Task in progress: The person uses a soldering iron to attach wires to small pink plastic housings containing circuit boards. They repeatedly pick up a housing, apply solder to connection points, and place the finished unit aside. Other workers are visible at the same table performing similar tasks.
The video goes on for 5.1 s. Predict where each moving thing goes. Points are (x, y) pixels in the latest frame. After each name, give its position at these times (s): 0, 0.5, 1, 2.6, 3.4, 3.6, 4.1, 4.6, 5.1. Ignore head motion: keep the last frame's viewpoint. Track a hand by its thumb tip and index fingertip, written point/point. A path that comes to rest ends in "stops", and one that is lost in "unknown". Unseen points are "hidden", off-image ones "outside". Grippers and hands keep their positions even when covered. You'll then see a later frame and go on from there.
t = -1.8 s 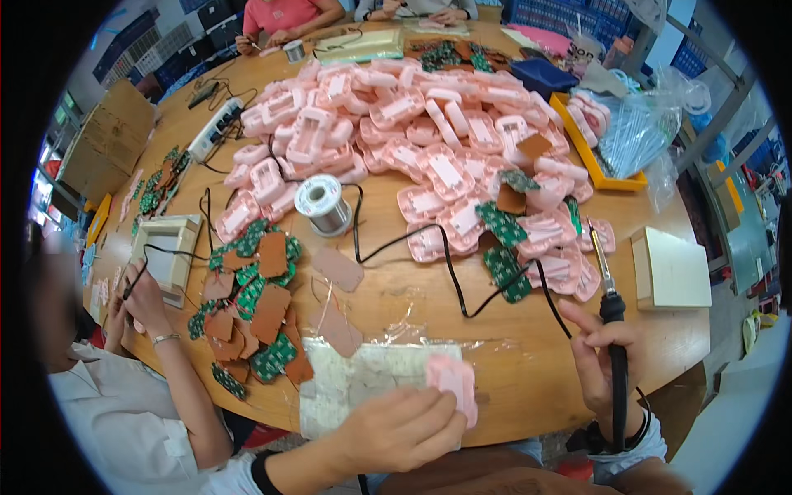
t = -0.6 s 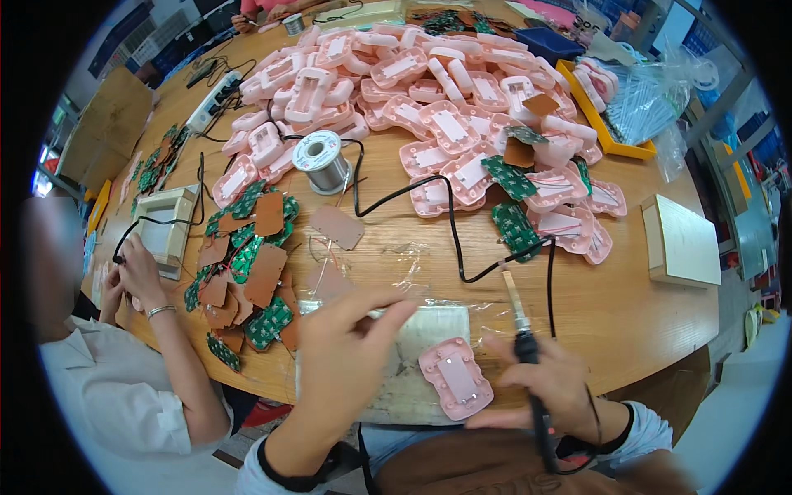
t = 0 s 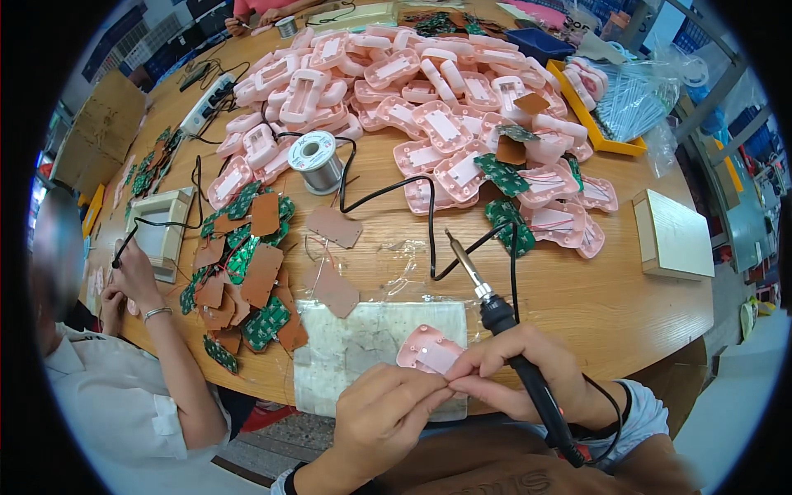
soldering iron: (499, 317) (566, 331) (564, 355) (526, 381) (532, 389) (529, 389) (526, 392) (592, 341) (576, 344)
pink plastic housing: (434, 359) (443, 372) (417, 376) (434, 359) (434, 359) (433, 358) (434, 358) (424, 363) (424, 363)
strand of solder wire: (445, 380) hidden hidden (421, 363) (434, 362) (436, 363) (436, 362) (427, 344) (417, 323)
left hand: (443, 396)/(440, 381) (439, 378)/(440, 369) (419, 403)/(413, 397) (429, 369)/(426, 368) (433, 374)/(429, 372) (434, 375)/(430, 373) (438, 375)/(433, 373) (413, 309)/(409, 280) (287, 300)/(282, 293)
right hand: (457, 391)/(469, 363) (539, 412)/(539, 351) (568, 384)/(585, 347) (520, 404)/(539, 380) (529, 412)/(547, 390) (526, 413)/(542, 391) (522, 418)/(538, 397) (593, 360)/(614, 339) (575, 363)/(597, 343)

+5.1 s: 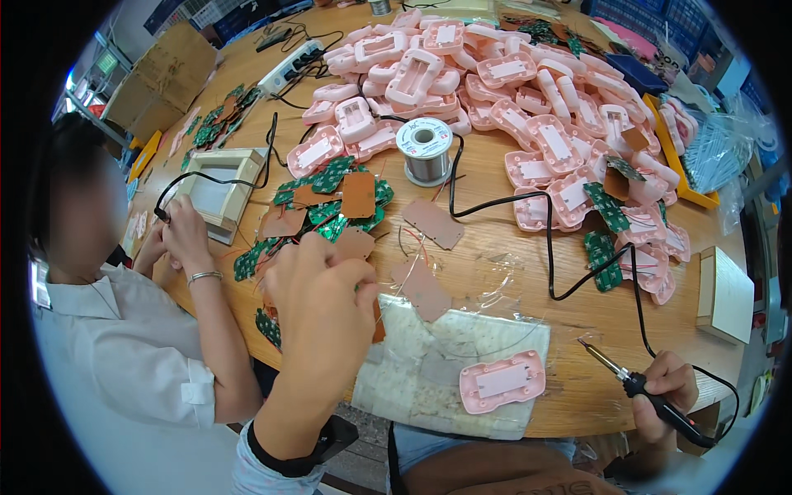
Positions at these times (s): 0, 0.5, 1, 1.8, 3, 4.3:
soldering iron: (636, 385) (634, 384) (642, 383) (633, 344) (591, 419) (600, 409)
pink plastic housing: (502, 381) (502, 381) (502, 381) (502, 381) (512, 376) (518, 375)
green and brown circuit board with wires: (421, 290) (421, 290) (429, 223) (536, 368) (445, 363) hidden
left hand: (370, 292)/(368, 284) (425, 268)/(428, 253) (394, 215)/(395, 227) (522, 388)/(512, 328) (510, 395)/(510, 386) (514, 382)/(508, 389)
right hand: (631, 403)/(654, 388) (629, 402)/(652, 387) (638, 401)/(661, 385) (579, 397)/(618, 376) (583, 442)/(605, 420) (590, 432)/(610, 414)

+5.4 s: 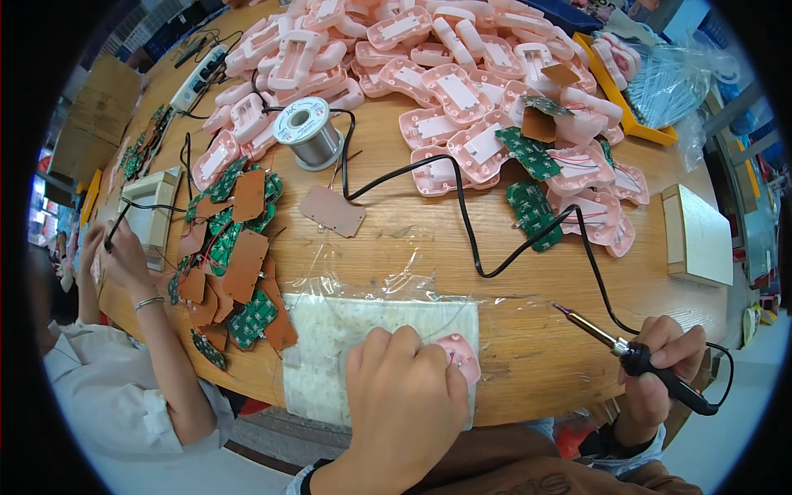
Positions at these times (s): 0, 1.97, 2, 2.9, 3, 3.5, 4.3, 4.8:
soldering iron: (636, 359) (607, 363) (606, 364) (621, 365) (623, 363) (616, 362) (581, 368) (577, 404)
pink plastic housing: (452, 360) (595, 159) stops
pink plastic housing: hidden (420, 364) (420, 364) (490, 396) (493, 397) (474, 395) (455, 390) (456, 385)
left hand: (451, 374)/(439, 376) (295, 306)/(285, 288) (300, 308)/(293, 293) (498, 416)/(495, 363) (481, 396)/(480, 359) (476, 347)/(462, 323) (450, 393)/(450, 386) (448, 395)/(443, 387)
right hand: (640, 380)/(663, 352) (609, 384)/(632, 362) (608, 387)/(631, 364) (618, 385)/(642, 363) (619, 387)/(643, 365) (614, 384)/(638, 362) (572, 390)/(608, 364) (572, 421)/(598, 400)

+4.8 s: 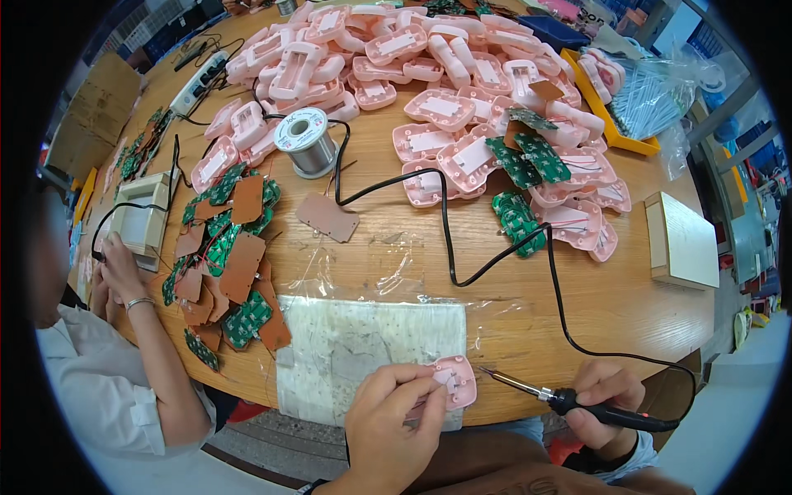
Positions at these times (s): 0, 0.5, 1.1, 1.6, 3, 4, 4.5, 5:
soldering iron: (564, 401) (601, 276) (629, 254) (554, 281) (576, 99) (593, 231) (633, 240) (600, 295)
left hand: (438, 394)/(432, 387) (429, 390)/(427, 383) (430, 391)/(427, 381) (428, 388)/(428, 378) stops
right hand: (560, 418)/(585, 396) (604, 293)/(634, 278) (628, 274)/(660, 263) (561, 292)/(579, 276) (583, 98)/(591, 98) (589, 212)/(616, 228) (645, 253)/(658, 235) (627, 288)/(619, 291)

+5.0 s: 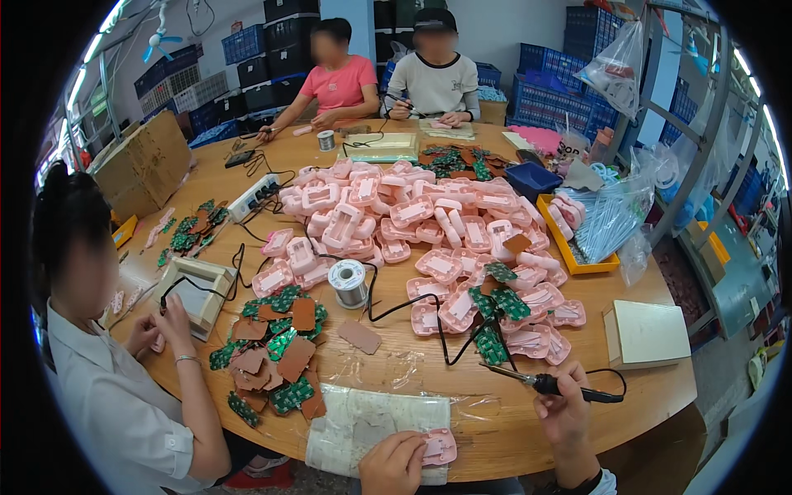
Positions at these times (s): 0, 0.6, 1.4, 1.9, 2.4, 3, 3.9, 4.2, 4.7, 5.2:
soldering iron: (546, 384) (517, 390) (528, 383) (520, 387) (528, 378) (534, 377) (527, 359) (530, 392) (540, 423) (512, 459)
right hand: (564, 375)/(562, 379) (508, 405)/(531, 397) (529, 391)/(546, 387) (520, 394)/(537, 387) (526, 388)/(545, 384) (530, 390)/(551, 383) (526, 352)/(541, 354) (535, 390)/(551, 386) (541, 433)/(558, 416) (510, 470)/(527, 453)

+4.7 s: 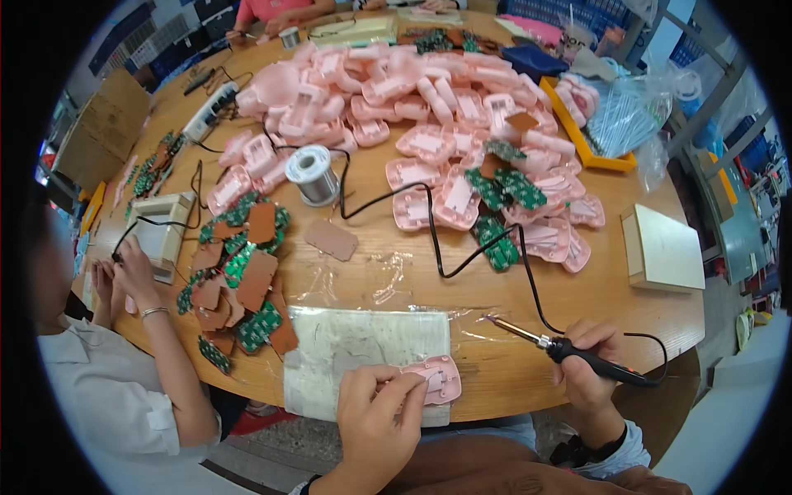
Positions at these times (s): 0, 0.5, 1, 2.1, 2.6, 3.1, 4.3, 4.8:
soldering iron: (561, 350) (527, 397) (515, 399) (516, 409) (533, 399) (556, 369) (543, 359) (536, 356)
green and brown circuit board with wires: (332, 239) (332, 239) (332, 239) (332, 239) (332, 239) (332, 239) (322, 248) (318, 255)
left hand: (419, 389)/(415, 380) (430, 387)/(423, 383) (431, 387)/(423, 382) (436, 397)/(428, 394) (424, 378)/(415, 371) (408, 316)/(406, 299) (318, 229)/(310, 231) (318, 227)/(312, 221)
right hand: (562, 364)/(582, 342) (525, 412)/(546, 392) (509, 416)/(526, 401) (514, 422)/(530, 412) (530, 418)/(548, 402) (555, 380)/(575, 367) (541, 371)/(563, 357) (534, 367)/(555, 350)

